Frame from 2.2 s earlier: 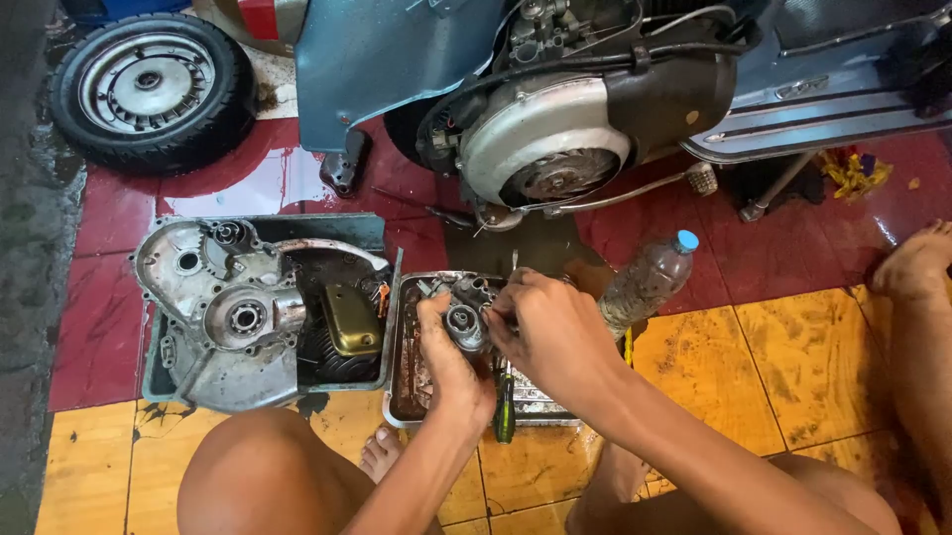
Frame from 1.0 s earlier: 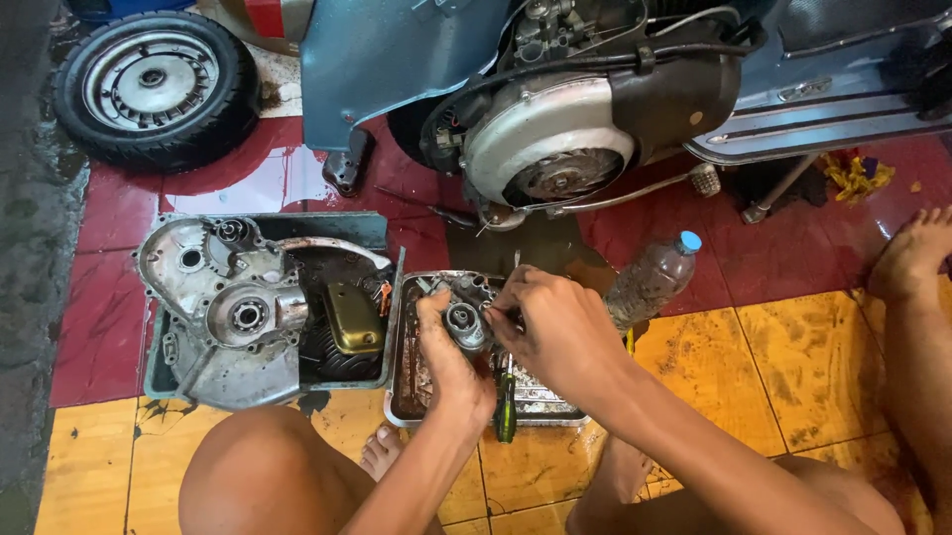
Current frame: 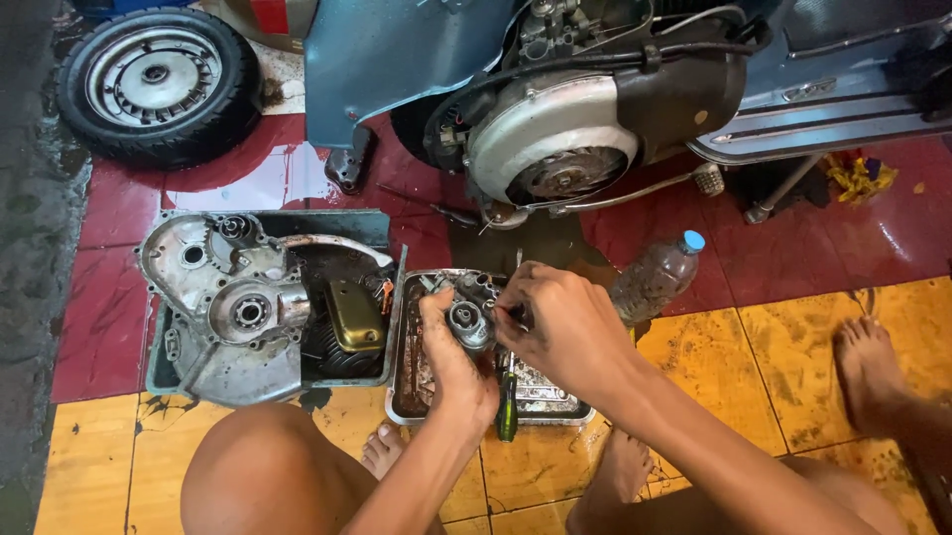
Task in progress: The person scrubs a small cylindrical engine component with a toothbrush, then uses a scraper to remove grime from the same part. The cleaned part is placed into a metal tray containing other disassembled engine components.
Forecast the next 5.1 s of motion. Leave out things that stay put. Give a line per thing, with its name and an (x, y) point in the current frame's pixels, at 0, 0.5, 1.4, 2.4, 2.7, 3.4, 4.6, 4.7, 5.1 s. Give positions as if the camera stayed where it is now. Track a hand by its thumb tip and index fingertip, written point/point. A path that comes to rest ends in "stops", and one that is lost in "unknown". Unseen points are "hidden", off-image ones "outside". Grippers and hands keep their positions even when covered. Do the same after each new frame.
grey metal carburetor body: (469, 320) (469, 318) (468, 317) (486, 324) (492, 332) (487, 321) (489, 315) stops
left hand: (449, 303)/(456, 303) (449, 298)/(455, 297) (448, 288)/(459, 286) (462, 294)/(484, 299) (468, 301)/(492, 307) (470, 303)/(474, 280) stops
right hand: (503, 326)/(505, 317) (503, 318)/(507, 313) (508, 320)/(513, 314) (531, 327)/(535, 330) (537, 335)/(552, 340) (533, 332)/(541, 338) (528, 321)/(530, 314) stops

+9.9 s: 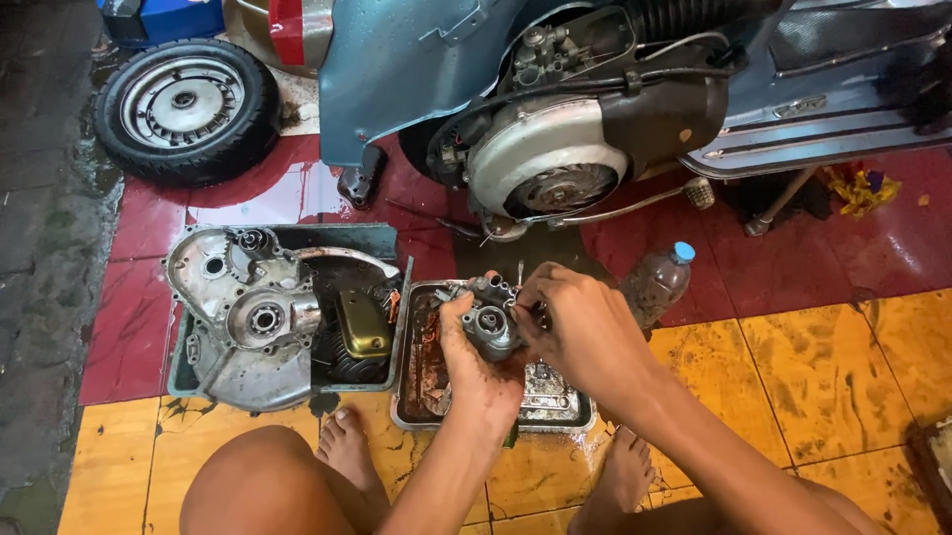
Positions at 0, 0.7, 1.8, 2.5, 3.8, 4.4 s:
grey metal carburetor body: (491, 318) (493, 317) (495, 319) (494, 320) (502, 302) (503, 287)
left hand: (468, 292)/(486, 289) (468, 298)/(478, 293) (474, 297)/(482, 289) (468, 295)/(486, 297) (491, 255)/(513, 281) (489, 246)/(518, 279)
right hand: (525, 320)/(526, 317) (523, 320)/(528, 308) (529, 320)/(527, 313) (530, 321)/(528, 315) (525, 319)/(534, 303) (520, 300)/(523, 276)

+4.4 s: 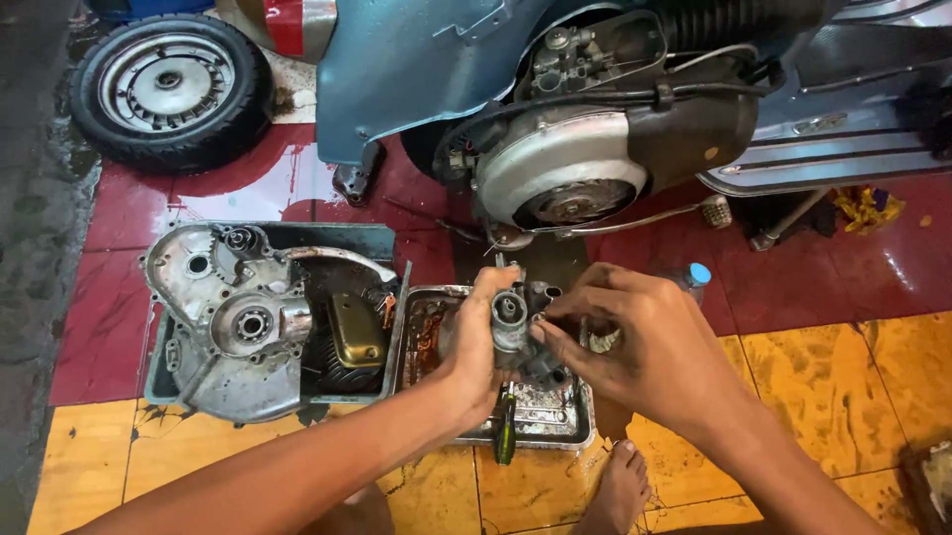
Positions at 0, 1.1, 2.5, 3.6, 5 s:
grey metal carburetor body: (518, 320) (518, 295) stops
left hand: (505, 275)/(534, 310) (498, 251)/(520, 259) stops
right hand: (541, 341)/(544, 313) (535, 291)/(558, 305) (534, 293)/(552, 299) (535, 287)/(549, 297) (535, 284)/(549, 293)

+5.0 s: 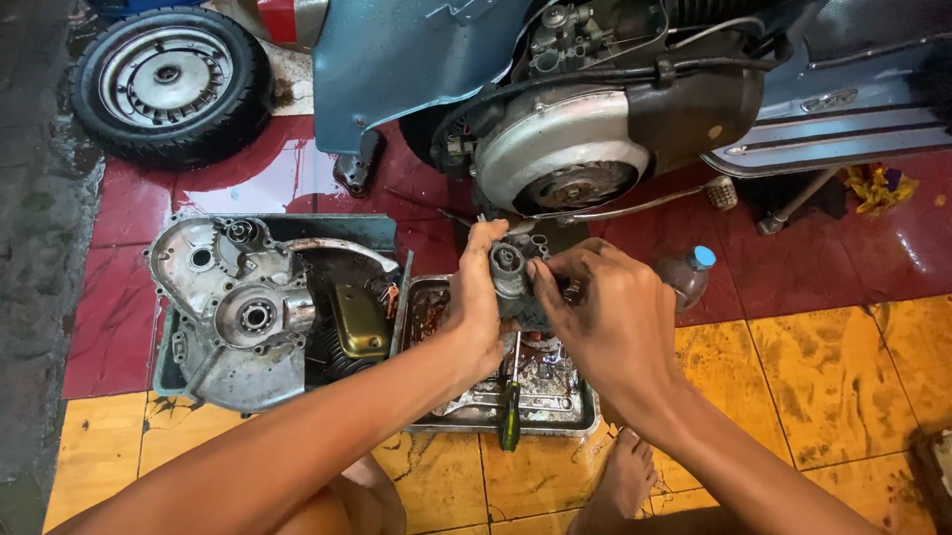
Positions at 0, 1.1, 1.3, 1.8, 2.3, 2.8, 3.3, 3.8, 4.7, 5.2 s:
right hand: (533, 268)/(548, 277) (537, 276)/(547, 278) (533, 275)/(549, 277) (537, 274)/(550, 274) (539, 274)/(550, 277) (541, 278)/(551, 276) (536, 272)/(554, 277) (545, 279)/(552, 288) (546, 281)/(550, 288) (544, 288)/(551, 290)

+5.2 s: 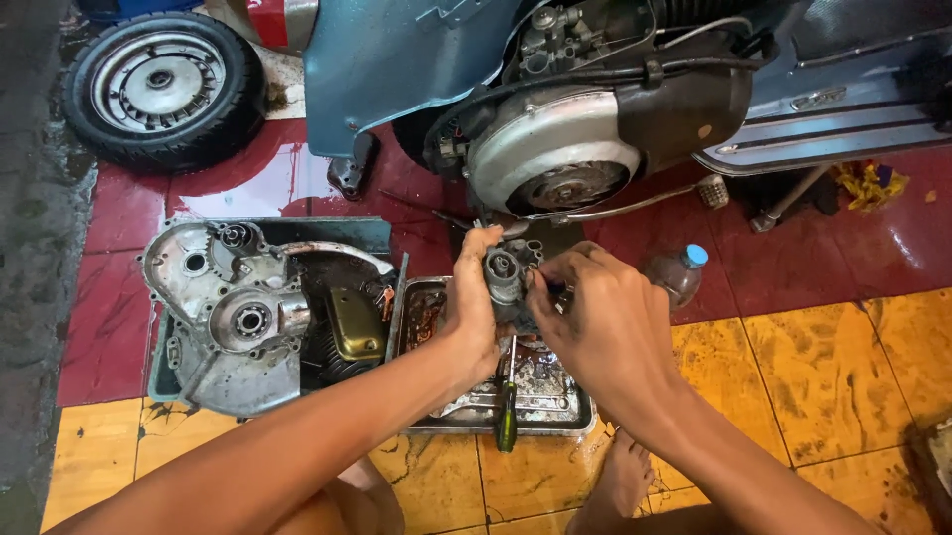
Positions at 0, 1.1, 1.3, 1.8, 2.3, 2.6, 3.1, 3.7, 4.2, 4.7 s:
small brass carburetor jet: hidden hidden hidden hidden hidden hidden (528, 271) (531, 275) (535, 262) (545, 253)
right hand: (536, 287)/(543, 288) (532, 277)/(542, 288) (530, 280)/(545, 288) (531, 278)/(540, 291) (536, 280)/(538, 285) (567, 257)/(557, 268) (536, 283)/(536, 287) (544, 289)/(546, 284) (542, 275)/(545, 278) (571, 247)/(564, 253)

